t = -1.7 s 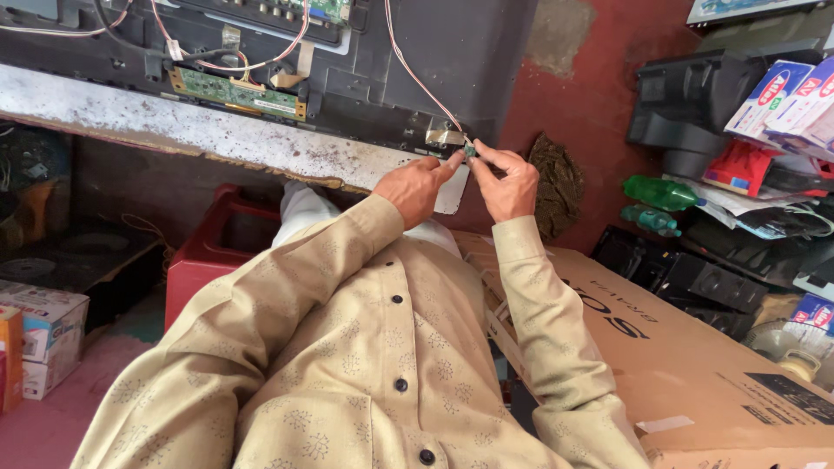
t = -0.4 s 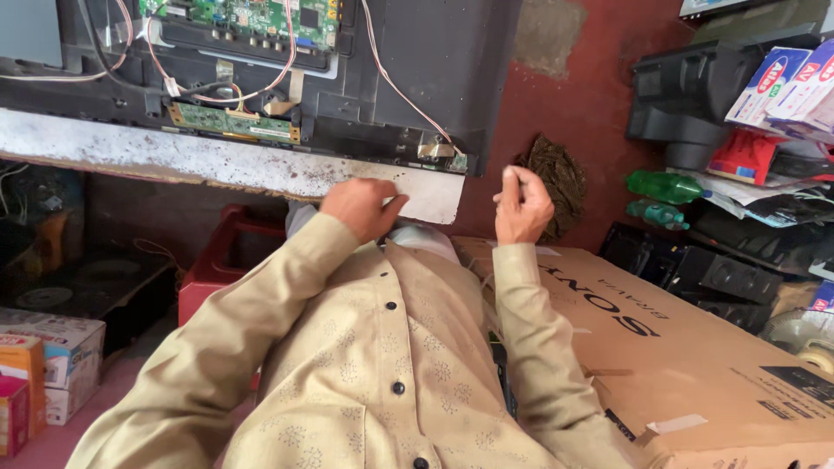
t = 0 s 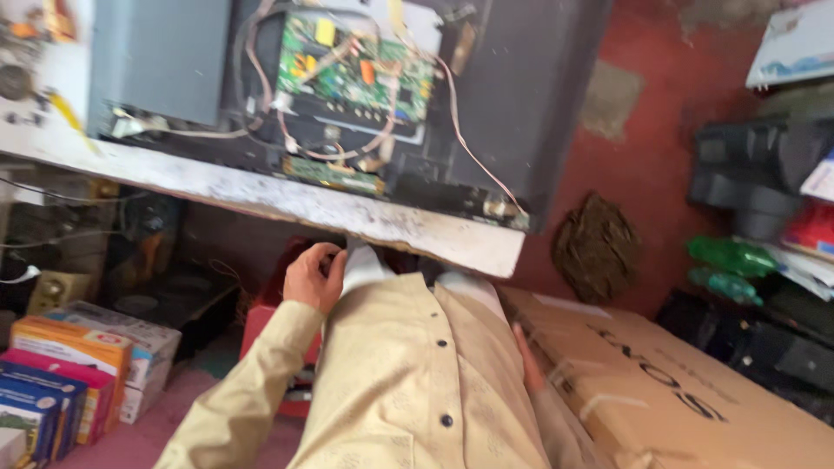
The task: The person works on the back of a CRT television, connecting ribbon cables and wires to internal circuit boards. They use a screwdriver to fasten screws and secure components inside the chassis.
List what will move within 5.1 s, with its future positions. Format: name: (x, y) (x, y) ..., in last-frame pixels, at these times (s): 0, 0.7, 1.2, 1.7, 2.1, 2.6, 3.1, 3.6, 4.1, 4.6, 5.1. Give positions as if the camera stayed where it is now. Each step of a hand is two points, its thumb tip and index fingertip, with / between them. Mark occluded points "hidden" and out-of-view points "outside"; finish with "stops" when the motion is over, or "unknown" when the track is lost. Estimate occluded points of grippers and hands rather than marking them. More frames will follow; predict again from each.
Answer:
pink and white wire: (459, 133) (459, 133) (465, 125) (443, 117) (359, 129) (364, 127) (334, 230) (329, 178) (351, 199) (350, 190) (355, 189)
left hand: (346, 255)/(337, 255) (383, 162)/(377, 143) (376, 157)/(382, 141) (336, 183)/(336, 175) (259, 150)/(249, 142) (265, 152)/(276, 146) (288, 216)/(270, 208) (259, 158)/(250, 142) (262, 127)/(283, 115) (261, 130)/(277, 114) (255, 150)/(265, 127)
right hand: (520, 323)/(498, 320) (463, 231)/(466, 226) (470, 182)/(482, 166) (472, 161)/(475, 157) (431, 175)/(438, 158) (398, 176)/(411, 156) (334, 69)/(332, 69) outside (324, 19)/(331, 18) (376, 191)/(380, 189) (380, 173)/(383, 165)

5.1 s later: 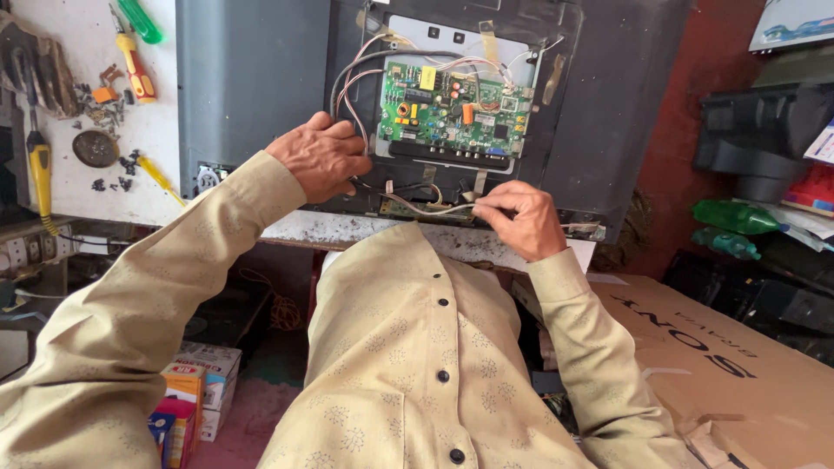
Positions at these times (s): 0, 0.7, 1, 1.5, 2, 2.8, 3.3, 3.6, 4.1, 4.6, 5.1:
pink and white wire: (430, 212) (435, 190) (460, 192) (447, 202) (453, 195) (454, 181) stops
left hand: (350, 194)/(356, 169) (368, 196)/(374, 165) (427, 205)/(429, 200) (410, 204)/(416, 203) (420, 200)/(421, 199) (429, 187)/(429, 181) (429, 183)/(429, 176) (428, 186)/(428, 177) (424, 191)/(429, 178) (421, 194)/(429, 176) (404, 262)/(412, 255)
right hand: (480, 208)/(480, 199) (474, 197)/(481, 169) (501, 192)/(504, 179) (472, 196)/(482, 180) (493, 190)/(489, 171) (505, 205)/(506, 194) (463, 242)/(472, 231) (463, 245)/(470, 234) (471, 238)/(465, 234) (481, 229)/(477, 229) (473, 224)/(474, 226)

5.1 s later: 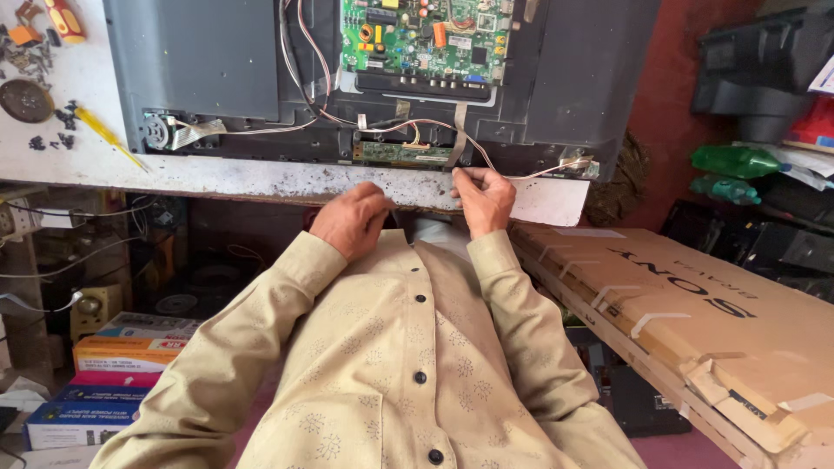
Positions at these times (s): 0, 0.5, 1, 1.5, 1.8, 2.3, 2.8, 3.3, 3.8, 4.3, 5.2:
pink and white wire: (430, 122) (430, 122) (430, 122) (430, 122) (430, 122) (430, 122) (430, 122) (431, 124) (435, 129) (459, 133) (500, 141)
left hand: (384, 212)/(392, 205) (410, 216)/(434, 183) (414, 217)/(439, 168) (426, 210)/(444, 169) (432, 204)/(446, 171) (426, 212)/(441, 171) (422, 212)/(442, 173) (370, 161)/(371, 143) (393, 132)/(387, 131) (390, 130)/(381, 131) (480, 139)/(481, 135)
right hand: (457, 171)/(459, 173) (452, 169)/(461, 172) (457, 171)/(461, 171) (459, 168)/(467, 170) (461, 168)/(465, 172) (463, 187)/(464, 173) (459, 195)/(458, 175) (491, 181)/(502, 166) (507, 181)/(514, 169) (529, 153)/(535, 143) (520, 149)/(528, 140)

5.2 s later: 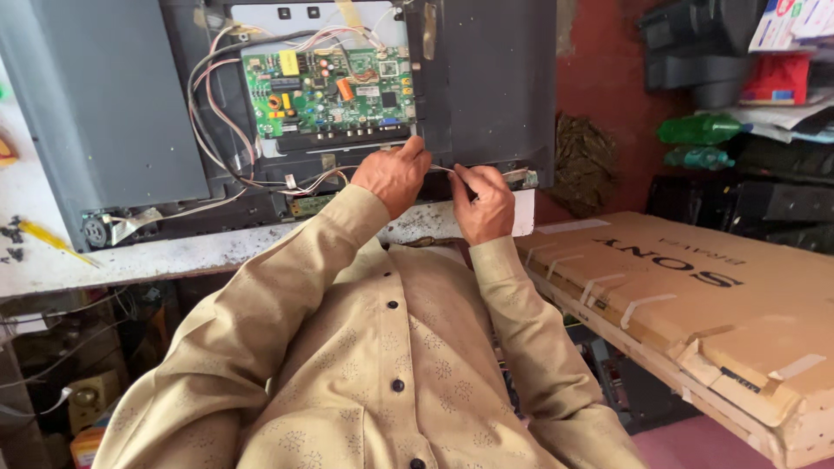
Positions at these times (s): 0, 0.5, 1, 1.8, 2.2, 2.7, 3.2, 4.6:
pink and white wire: (439, 168) (435, 167) (434, 167) (437, 178) (436, 176) (438, 172) (445, 174) (475, 171)
small green sensor board: (529, 179) (529, 179) (529, 179) (511, 177) hidden hidden hidden hidden
left hand: (416, 171)/(417, 168) (419, 174)/(422, 165) (407, 170)/(423, 157) (417, 166)/(420, 164) (405, 171)/(410, 164) (413, 168)/(414, 164) (411, 170)/(426, 166) (449, 183)/(465, 173)
right hand: (453, 174)/(459, 165) (451, 169)/(457, 161) (452, 172)/(455, 162) (485, 188)/(491, 178) (491, 179)/(496, 172) (493, 175)/(491, 164) (491, 172)/(493, 162) (519, 173)/(522, 166)

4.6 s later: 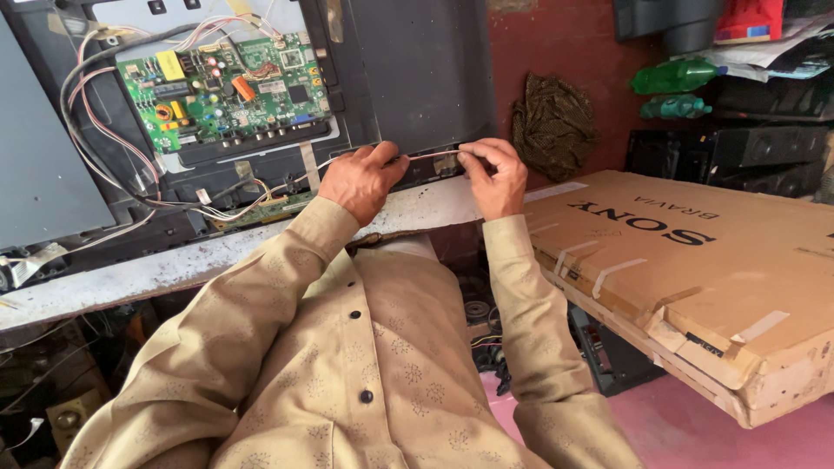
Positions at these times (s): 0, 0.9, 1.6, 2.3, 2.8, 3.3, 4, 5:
pink and white wire: (420, 156) (420, 158) (420, 157) (419, 158) (420, 158) (419, 158) (422, 158) (369, 161)
small piece of brown tape: (444, 164) (444, 164) (454, 181) (440, 194) stops
left hand: (387, 175)/(404, 162) (385, 172)/(401, 167) (383, 176)/(399, 170) (381, 175)/(399, 170) (382, 176)/(397, 172) (382, 177)/(399, 171) (382, 177)/(398, 171) (339, 188)/(340, 166)
right hand: (462, 156)/(463, 148) (458, 175)/(462, 159) (459, 176)/(459, 178) (462, 227)/(471, 203) (471, 173)/(475, 161) (463, 159)/(467, 150) (462, 168)/(465, 161) (470, 159)/(473, 143)

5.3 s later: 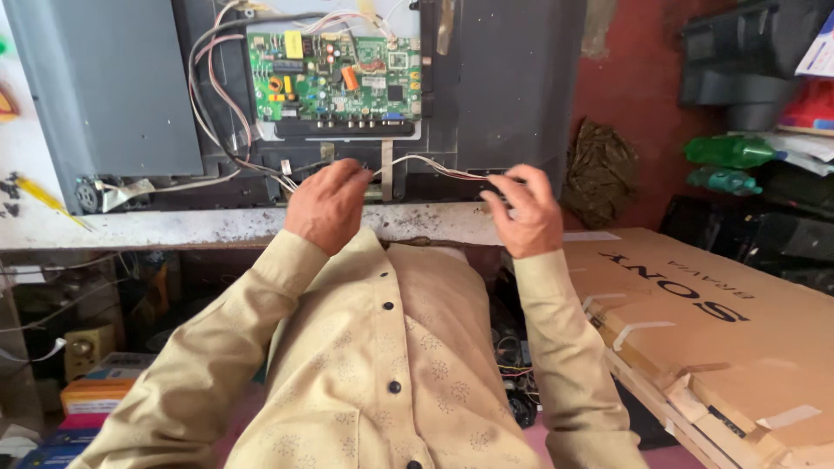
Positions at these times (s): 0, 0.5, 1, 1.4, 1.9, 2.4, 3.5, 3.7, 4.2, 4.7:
pink and white wire: (417, 158) (451, 170) (454, 169) (458, 170) (456, 174) (454, 180) (411, 158) (411, 158) (411, 158) (365, 175)
left hand: (360, 191)/(370, 173) (421, 174)/(438, 161) (422, 178)/(439, 163) (441, 176)/(434, 176) (440, 173)/(436, 167) (417, 178)/(433, 172) (298, 178)/(280, 182) (273, 294)/(268, 282) (257, 285)/(250, 272) (231, 151)/(259, 143)
right hand: (486, 194)/(495, 178) (471, 180)/(474, 172) (470, 180)/(471, 170) (470, 177)/(474, 172) (477, 188)/(481, 177) (474, 190)/(477, 184) (475, 265)/(461, 269) (475, 304)/(472, 309) (446, 278)/(449, 271) (352, 204)/(350, 183)

